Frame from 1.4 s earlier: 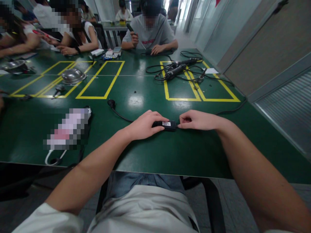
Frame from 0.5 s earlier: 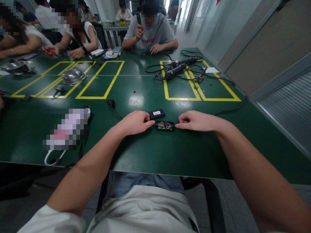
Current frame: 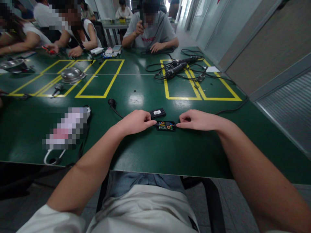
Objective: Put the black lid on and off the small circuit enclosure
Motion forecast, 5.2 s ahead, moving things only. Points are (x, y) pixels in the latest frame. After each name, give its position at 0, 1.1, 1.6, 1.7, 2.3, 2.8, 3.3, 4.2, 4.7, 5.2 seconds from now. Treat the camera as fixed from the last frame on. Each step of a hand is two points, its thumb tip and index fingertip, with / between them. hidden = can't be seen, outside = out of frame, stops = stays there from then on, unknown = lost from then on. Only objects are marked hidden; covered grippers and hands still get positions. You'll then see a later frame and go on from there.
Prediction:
black enclosure lid with white label: (157, 113) (166, 124) (167, 122) (165, 116) (158, 114) (158, 114) (158, 114) (165, 124) stops
left hand: (155, 122)/(147, 127) (162, 128)/(168, 124) (162, 124)/(167, 120) (159, 119)/(163, 114) (154, 123)/(146, 127) (155, 123)/(145, 126) (155, 124)/(148, 124) (162, 128)/(169, 123) stops
right hand: (173, 128)/(187, 127) (175, 130)/(184, 128) (176, 129)/(185, 128) (176, 129)/(184, 128) (172, 128)/(187, 128) (173, 128)/(188, 127) (175, 130)/(182, 130) (175, 128)/(177, 128) stops

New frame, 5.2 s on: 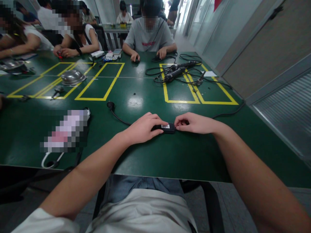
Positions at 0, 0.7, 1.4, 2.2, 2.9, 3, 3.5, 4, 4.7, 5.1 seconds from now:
black enclosure lid with white label: (166, 127) (166, 126) (156, 117) (156, 117) (165, 127) (165, 127) (166, 127) (165, 128) (159, 115) (159, 118)
left hand: (163, 131)/(169, 127) (163, 129)/(168, 121) (152, 125)/(147, 129) (152, 126)/(147, 127) (161, 132)/(168, 126) (161, 132)/(168, 126) (161, 132)/(168, 126) (161, 132)/(168, 126) (155, 119)/(157, 108) (152, 125)/(145, 129)
right hand: (174, 132)/(176, 132) (174, 131)/(177, 132) (170, 131)/(185, 131) stops

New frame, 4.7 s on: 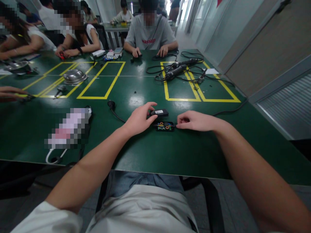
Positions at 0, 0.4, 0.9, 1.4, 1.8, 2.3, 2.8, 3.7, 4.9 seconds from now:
black enclosure lid with white label: (159, 113) (159, 116) (159, 116) (159, 116) (159, 116) (159, 116) (165, 124) stops
left hand: (155, 117)/(157, 106) (153, 123)/(145, 127) (154, 126)/(145, 130) (153, 124)/(145, 128) (152, 126)/(143, 130) (155, 119)/(160, 116) (160, 129)/(167, 123) stops
right hand: (174, 129)/(182, 129) (172, 128)/(183, 129) (171, 127)/(184, 129) (171, 126)/(185, 128) (172, 128)/(182, 128) (173, 128)/(177, 128) (175, 128)/(177, 128) (170, 127)/(170, 126) (164, 133)/(170, 126)

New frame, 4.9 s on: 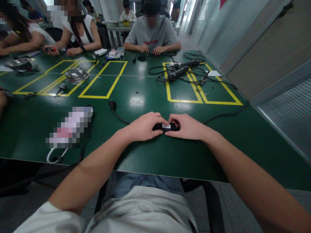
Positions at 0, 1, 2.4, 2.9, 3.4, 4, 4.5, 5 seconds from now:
black enclosure lid with white label: (166, 127) (166, 127) (166, 126) (164, 118) (157, 115) stops
left hand: (161, 132)/(168, 126) (161, 132)/(168, 125) (161, 131)/(168, 125) (159, 122)/(163, 117) (154, 122)/(149, 124) (154, 123)/(148, 127) (155, 124)/(148, 129) (155, 118)/(155, 112)
right hand: (165, 134)/(171, 128) (163, 133)/(172, 128) (163, 132)/(172, 128) (166, 123)/(171, 122) (171, 124)/(184, 130) (172, 125)/(183, 130) (172, 125)/(184, 129) (173, 124)/(182, 126)

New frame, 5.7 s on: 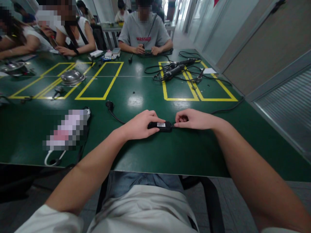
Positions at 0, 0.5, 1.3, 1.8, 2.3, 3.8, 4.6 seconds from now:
black enclosure lid with white label: (161, 126) (163, 125) (163, 125) (154, 115) (157, 115) (161, 123) (163, 125)
left hand: (158, 130)/(166, 124) (160, 129)/(166, 123) (160, 129)/(166, 122) (152, 118)/(155, 108) (151, 124)/(144, 129) (158, 128)/(164, 123) (160, 131)/(166, 124)

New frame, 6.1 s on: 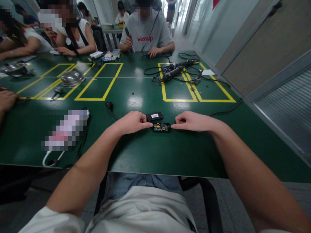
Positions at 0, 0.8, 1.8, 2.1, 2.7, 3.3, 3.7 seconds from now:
black enclosure lid with white label: (155, 116) (155, 116) (162, 117) (163, 127) (164, 126) (154, 115) (155, 115)
left hand: (152, 126)/(142, 128) (151, 127)/(147, 128) (158, 122)/(163, 116) (160, 131)/(166, 127) (161, 131)/(166, 125) (151, 118)/(150, 116) (153, 126)/(144, 129)
right hand: (167, 129)/(182, 128) (170, 130)/(171, 131) (172, 132)/(173, 131) (172, 132)/(173, 131) (172, 132)/(174, 131) (170, 131)/(176, 130) (168, 132)/(180, 131)

